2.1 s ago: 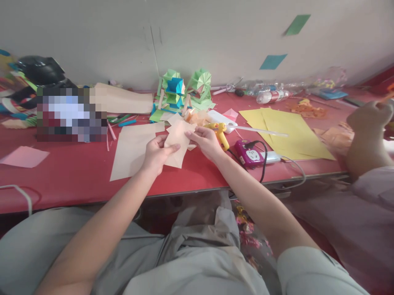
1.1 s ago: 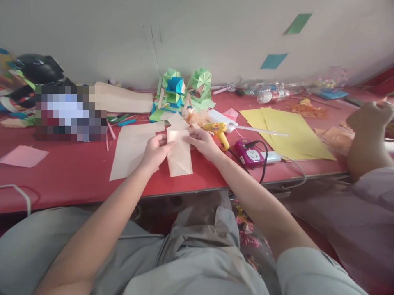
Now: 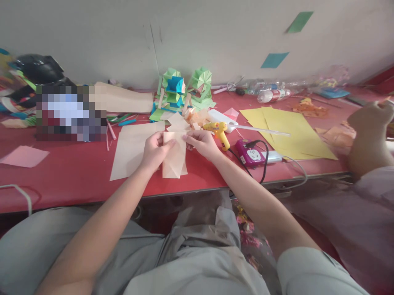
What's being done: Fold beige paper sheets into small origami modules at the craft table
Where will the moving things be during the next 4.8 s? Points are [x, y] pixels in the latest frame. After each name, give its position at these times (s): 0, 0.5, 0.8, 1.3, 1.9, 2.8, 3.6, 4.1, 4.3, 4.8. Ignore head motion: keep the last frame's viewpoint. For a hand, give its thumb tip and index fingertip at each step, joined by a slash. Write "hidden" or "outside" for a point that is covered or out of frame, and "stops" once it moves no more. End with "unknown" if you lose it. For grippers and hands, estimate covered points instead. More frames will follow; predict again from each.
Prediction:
folded beige paper sheet: [175, 152] [173, 150] [173, 150] [174, 151] [176, 151] [182, 141] [182, 140] [182, 138] [183, 136] [178, 133]
left hand: [179, 140]/[173, 137] [175, 140]/[171, 136] [176, 139]/[171, 136] [169, 131]/[168, 140] [172, 133]/[170, 138] [183, 143]/[178, 143] [181, 141]/[174, 144] [179, 144]/[173, 144] [178, 145]/[172, 143] [165, 136]/[164, 140]
right hand: [182, 136]/[186, 143] [181, 138]/[184, 145] [181, 137]/[185, 146] [182, 136]/[188, 146] [183, 135]/[189, 145] [193, 125]/[195, 136] [194, 123]/[196, 135] [195, 122]/[197, 133] [197, 121]/[197, 133] [195, 122]/[194, 131]

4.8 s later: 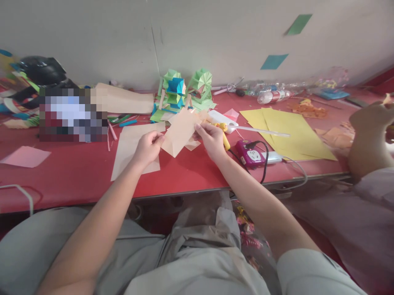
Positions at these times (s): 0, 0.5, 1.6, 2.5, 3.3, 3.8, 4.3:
folded beige paper sheet: [179, 134] [173, 140] [180, 163] [168, 148] [169, 153] [172, 145] [174, 138]
left hand: [166, 137]/[165, 140] [156, 138]/[157, 142] [169, 147]/[172, 150] [157, 140]/[156, 142] [166, 144]/[166, 146] [146, 143]/[144, 144] [164, 136]/[161, 137]
right hand: [196, 123]/[195, 132] [190, 128]/[188, 126] [183, 152]/[183, 154] [182, 139]/[187, 147] [180, 145]/[176, 146] [188, 136]/[186, 138] [187, 131]/[186, 133]

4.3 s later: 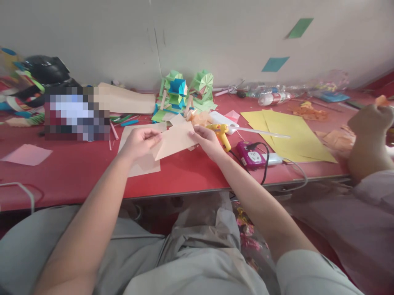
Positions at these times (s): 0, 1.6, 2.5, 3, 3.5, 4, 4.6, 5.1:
folded beige paper sheet: [175, 138] [178, 135] [183, 142] [182, 144] [178, 148] [177, 149] [177, 152] [176, 153]
left hand: [165, 136]/[162, 137] [166, 136]/[169, 133] [173, 135]/[175, 139] [176, 141]/[173, 134] [168, 130]/[175, 135] [177, 139]/[176, 140] [177, 143]/[174, 134] [179, 142]/[174, 139]
right hand: [188, 132]/[187, 134] [189, 132]/[190, 135] [185, 138]/[186, 137] [184, 139]/[182, 138] [186, 139]/[180, 135] [183, 141]/[180, 139] [189, 142]/[178, 141] [181, 145]/[180, 140]

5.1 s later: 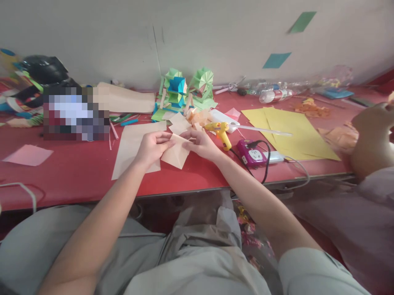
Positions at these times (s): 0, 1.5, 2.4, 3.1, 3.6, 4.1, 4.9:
left hand: [179, 141]/[174, 138] [183, 144]/[181, 142] [182, 146]/[179, 144] [178, 139]/[175, 142] [176, 140]/[173, 139] [177, 141]/[174, 138] [179, 142]/[175, 143]
right hand: [181, 144]/[180, 139] [181, 137]/[185, 142] [181, 138]/[185, 144] [179, 142]/[184, 146] [181, 139]/[182, 140] stops

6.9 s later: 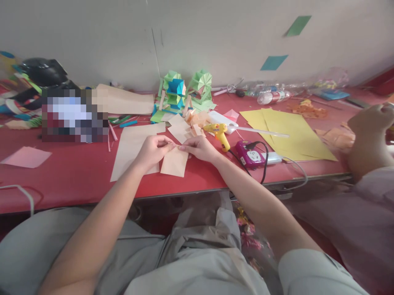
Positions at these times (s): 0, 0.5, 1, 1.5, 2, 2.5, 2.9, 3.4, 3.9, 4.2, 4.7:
folded beige paper sheet: [175, 161] [175, 147] [179, 143] [178, 144] [181, 151] [180, 151] [179, 154] [180, 146] [182, 141] [178, 140] [180, 146]
left hand: [179, 144]/[175, 147] [175, 144]/[176, 142] [173, 142]/[173, 136] [175, 138]/[173, 134] [176, 143]/[179, 138] [180, 142]/[178, 139] [179, 144]/[178, 142] [184, 146]/[178, 143] [183, 144]/[177, 147] [179, 142]/[173, 137] [181, 142]/[184, 136]
right hand: [178, 148]/[180, 151] [179, 147]/[181, 142] [180, 147]/[181, 145] [181, 138]/[179, 141] [180, 141]/[180, 143] [179, 141]/[182, 144] [179, 144]/[182, 146] [184, 137]/[187, 141] [187, 132]/[189, 136] [181, 138]/[184, 141] [178, 145]/[181, 141]

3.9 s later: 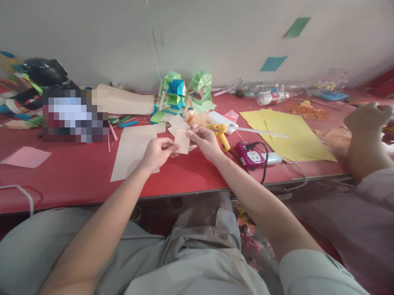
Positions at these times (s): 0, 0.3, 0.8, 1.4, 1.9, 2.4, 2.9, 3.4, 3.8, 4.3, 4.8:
folded beige paper sheet: [182, 142] [179, 141] [180, 146] [177, 143] [176, 148] [176, 152] [177, 152] [179, 151] [180, 153] [178, 156] [183, 156]
left hand: [183, 145]/[177, 148] [180, 143]/[174, 137] [181, 143]/[184, 136] [170, 140]/[173, 132] [178, 142]/[174, 136] [178, 145]/[173, 136] [179, 148]/[173, 140] [178, 146]/[174, 140] [176, 139]/[175, 137] [174, 136]/[174, 137] [178, 140]/[179, 142]
right hand: [188, 132]/[189, 137] [182, 138]/[184, 141] [179, 145]/[182, 141] [183, 136]/[184, 141] [175, 155]/[176, 130] [185, 135]/[186, 135] [184, 136]/[190, 135] [183, 137]/[186, 141] [179, 144]/[178, 145] [175, 149]/[184, 152] [180, 142]/[180, 144]

